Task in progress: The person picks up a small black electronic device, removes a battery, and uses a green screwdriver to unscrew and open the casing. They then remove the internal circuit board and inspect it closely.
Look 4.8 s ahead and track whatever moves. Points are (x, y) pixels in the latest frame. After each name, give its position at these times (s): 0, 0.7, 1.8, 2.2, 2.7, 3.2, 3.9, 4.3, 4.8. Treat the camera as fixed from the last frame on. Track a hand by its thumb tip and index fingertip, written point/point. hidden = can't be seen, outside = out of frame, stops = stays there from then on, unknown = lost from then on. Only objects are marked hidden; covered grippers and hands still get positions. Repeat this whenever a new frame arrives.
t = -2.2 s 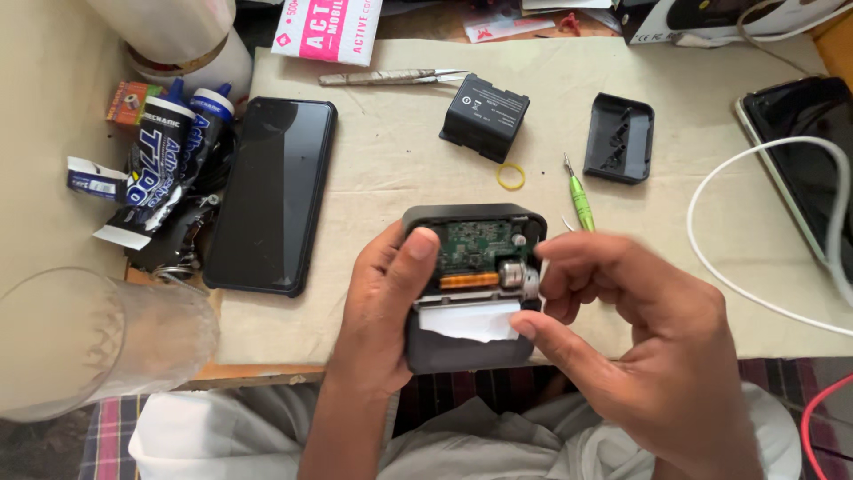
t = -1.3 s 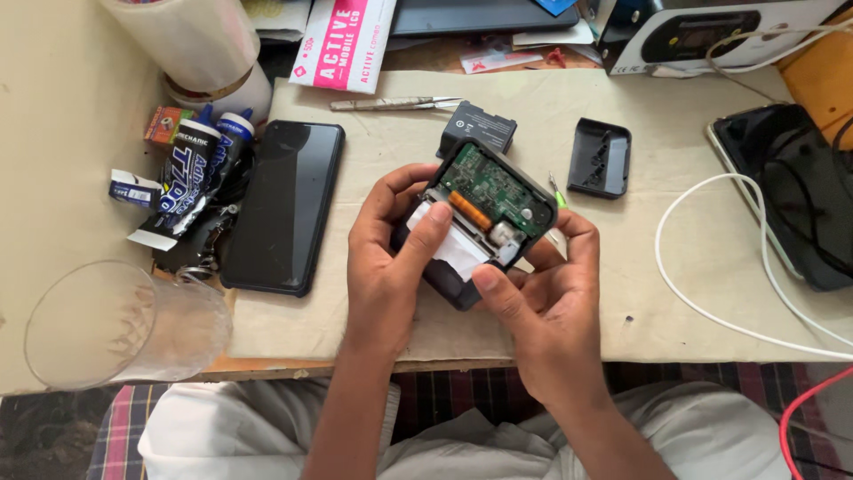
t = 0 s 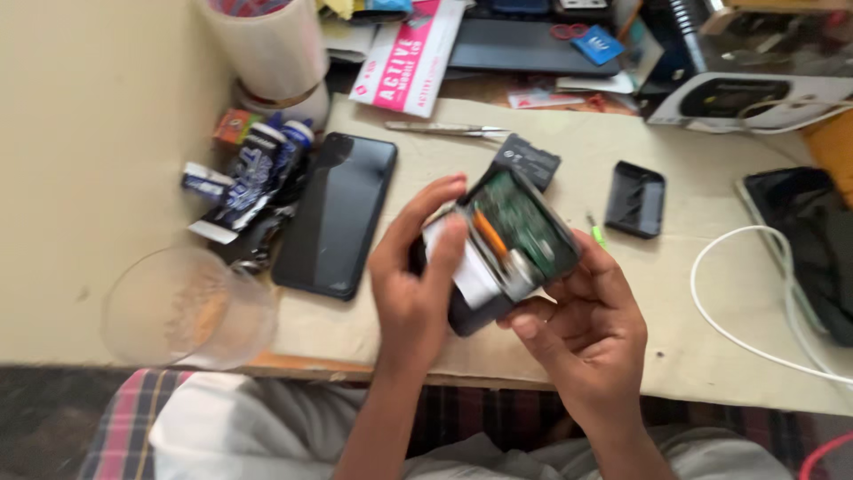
small black thermal printer: (494, 249) (492, 264) (509, 302) (510, 301) (514, 302) (518, 300) (533, 297) (548, 294) (544, 297)
green circuit board: (522, 224) (526, 238) (552, 273) (558, 272) (561, 274) (567, 275) (587, 287) (594, 277) (628, 276)
left hand: (458, 220)/(459, 186) (470, 227)/(478, 205) (506, 275)/(517, 241) (510, 272)/(518, 239) (512, 270)/(523, 235) (519, 269)/(526, 236) (531, 277)/(547, 244) (563, 290)/(545, 270) (543, 316)/(566, 261)
right hand: (522, 310)/(565, 222) (529, 310)/(547, 232) (546, 305)/(549, 285) (549, 301)/(554, 286) (550, 298)/(556, 282) (553, 307)/(562, 287) (601, 295)/(608, 244) (611, 286)/(623, 245) (641, 276)/(654, 237)

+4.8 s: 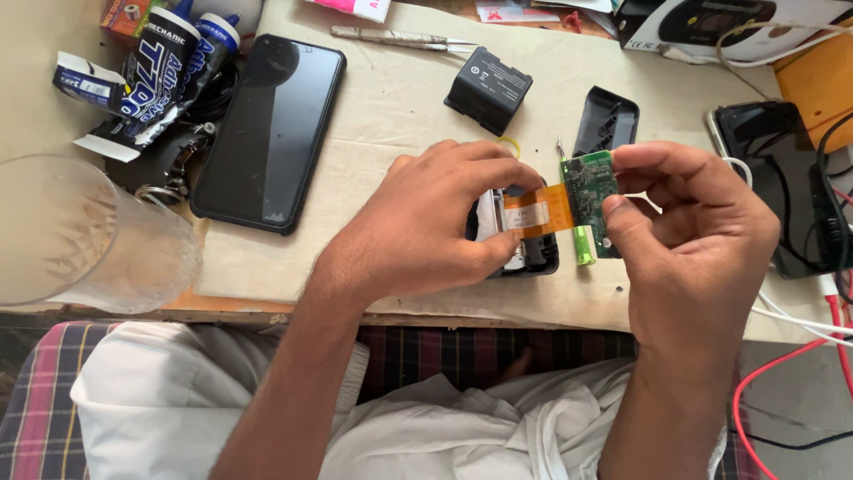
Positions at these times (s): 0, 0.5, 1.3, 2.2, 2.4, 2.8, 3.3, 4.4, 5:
small black thermal printer: (504, 227) (491, 251) hidden (520, 255) (521, 257) (529, 258) (516, 250) (400, 174) (400, 174)
green circuit board: (592, 201) (579, 194) (560, 193) (590, 234) (580, 240) (600, 219) (610, 213) (565, 288) (550, 320)
left hand: (503, 248)/(529, 190) (551, 208)/(540, 209) (540, 213)/(527, 224) (534, 250)/(533, 239) (533, 243)/(531, 237) (536, 243)/(527, 241) (544, 294)/(530, 184) (499, 261)/(490, 228) (497, 285)/(491, 249)
right hand: (605, 202)/(623, 157) (596, 201)/(616, 158) (570, 200)/(581, 181) (597, 228)/(601, 188) (586, 232)/(590, 193) (615, 208)/(621, 150) (631, 195)/(633, 144) (590, 312)/(622, 312) (608, 378)/(599, 364)

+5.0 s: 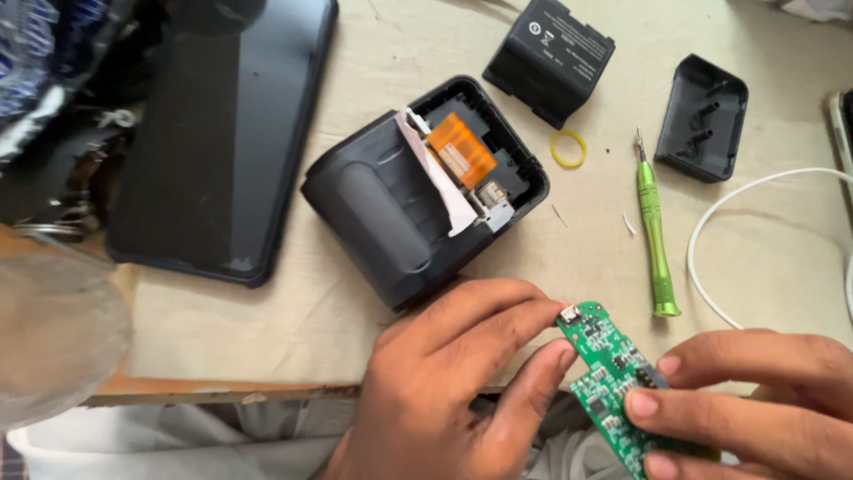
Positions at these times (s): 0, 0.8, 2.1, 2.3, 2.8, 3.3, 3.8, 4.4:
green circuit board: (616, 385) (619, 402) (573, 360) (578, 334) (599, 354) (600, 365) (607, 337) (570, 361)
left hand: (559, 357)/(554, 309) (572, 352)/(557, 316) (536, 329)/(551, 295) (551, 340)/(556, 302) (580, 359)/(570, 328) (588, 365)/(570, 343) (594, 366)/(569, 328) (553, 396)/(561, 288)
right hand: (669, 438)/(667, 431) outside/(663, 463) (582, 437)/(581, 409) (567, 426)/(565, 401) (610, 382)/(674, 340) (591, 385)/(639, 362) (628, 351)/(676, 333) (646, 328)/(646, 298)

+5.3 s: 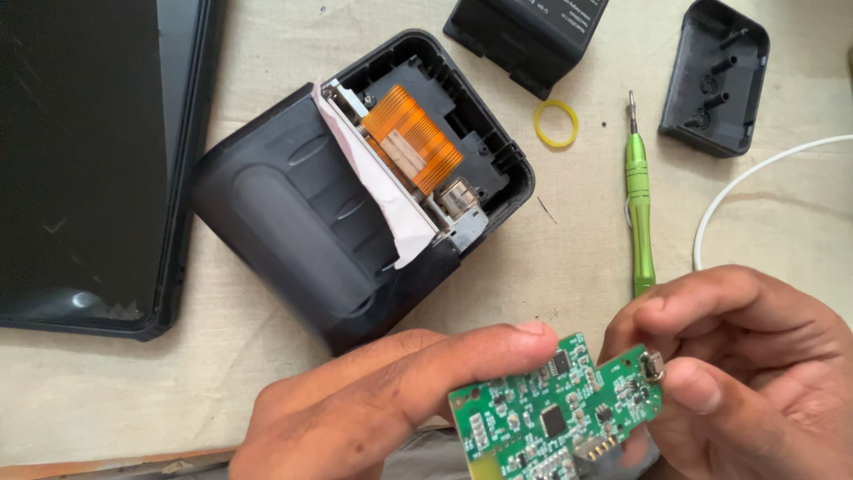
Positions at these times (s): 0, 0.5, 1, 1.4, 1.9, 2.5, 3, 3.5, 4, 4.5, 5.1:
green circuit board: (553, 413) (552, 412) (563, 416) (557, 398) (552, 393) (528, 326) (517, 288) (565, 364) (569, 401) (568, 400) (584, 382)
left hand: (497, 450)/(526, 327) (491, 431)/(527, 329) (481, 440)/(507, 346) (548, 468)/(512, 343) (542, 454)/(523, 343) (511, 397)/(500, 284) (513, 356)/(496, 243) (528, 400)/(544, 291) (549, 438)/(566, 295) (548, 434)/(576, 305) (544, 429)/(566, 315)
right hand: (675, 357)/(655, 324) (684, 372)/(668, 340) (699, 373)/(677, 359) (702, 368)/(673, 355) (689, 359)/(665, 343) (641, 301)/(620, 279) (626, 276)/(606, 250) (577, 408)/(594, 335) (562, 445)/(595, 368) (564, 435)/(590, 356) (589, 397)/(625, 311)

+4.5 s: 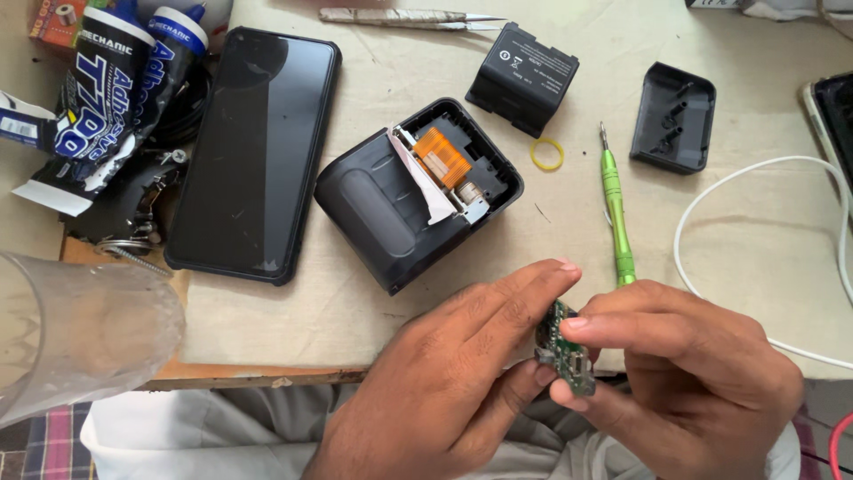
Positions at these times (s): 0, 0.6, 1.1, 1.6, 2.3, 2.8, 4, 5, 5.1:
green circuit board: (565, 348) (575, 329) (540, 311) (542, 317) (540, 322) (549, 323) (555, 336) (554, 362) (556, 362)
left hand: (549, 372)/(564, 270) (543, 362)/(552, 270) (507, 320)/(521, 235) (509, 320)/(528, 240) (516, 331)/(533, 242) (538, 352)/(544, 264) (562, 382)/(538, 287) (558, 427)/(530, 315) (558, 427)/(530, 315)
right hand: (566, 383)/(583, 317) (584, 351)/(607, 280) (618, 247)/(618, 223) (600, 284)/(594, 247) (591, 294)/(594, 263) (603, 307)/(614, 261) (663, 361)/(661, 305) (643, 369)/(674, 311) (640, 367)/(676, 313)

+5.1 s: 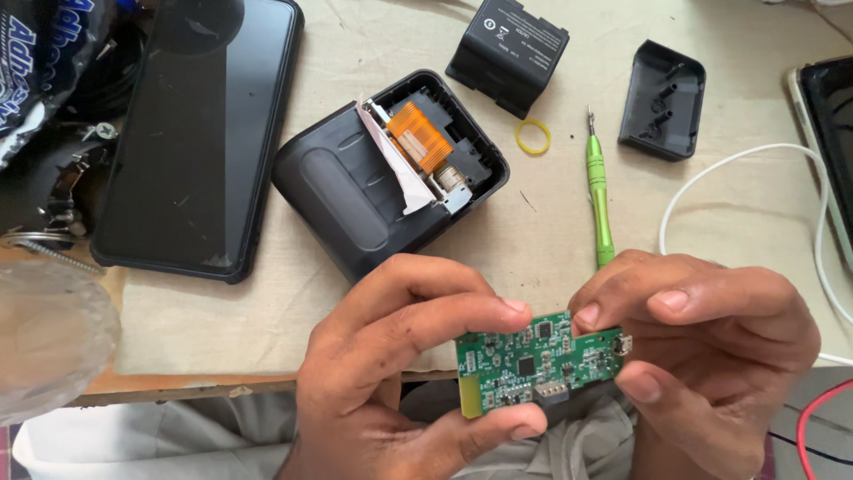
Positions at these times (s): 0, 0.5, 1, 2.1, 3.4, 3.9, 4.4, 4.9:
green circuit board: (538, 361) (537, 360) (539, 347) (543, 334) (552, 332) (534, 335) (529, 331) (518, 317)
left hand: (541, 431)/(512, 312) (544, 431)/(502, 305) (531, 399)/(492, 316) (497, 326)/(492, 359) (520, 345)/(509, 309) (518, 361)/(513, 317) (501, 361)/(511, 317) (516, 362)/(499, 320)
right hand: (624, 365)/(663, 309) (633, 369)/(669, 307) (650, 376)/(649, 321) (632, 307)/(609, 274) (638, 329)/(625, 307) (620, 324)/(623, 296) (630, 336)/(612, 298) (611, 332)/(628, 271)

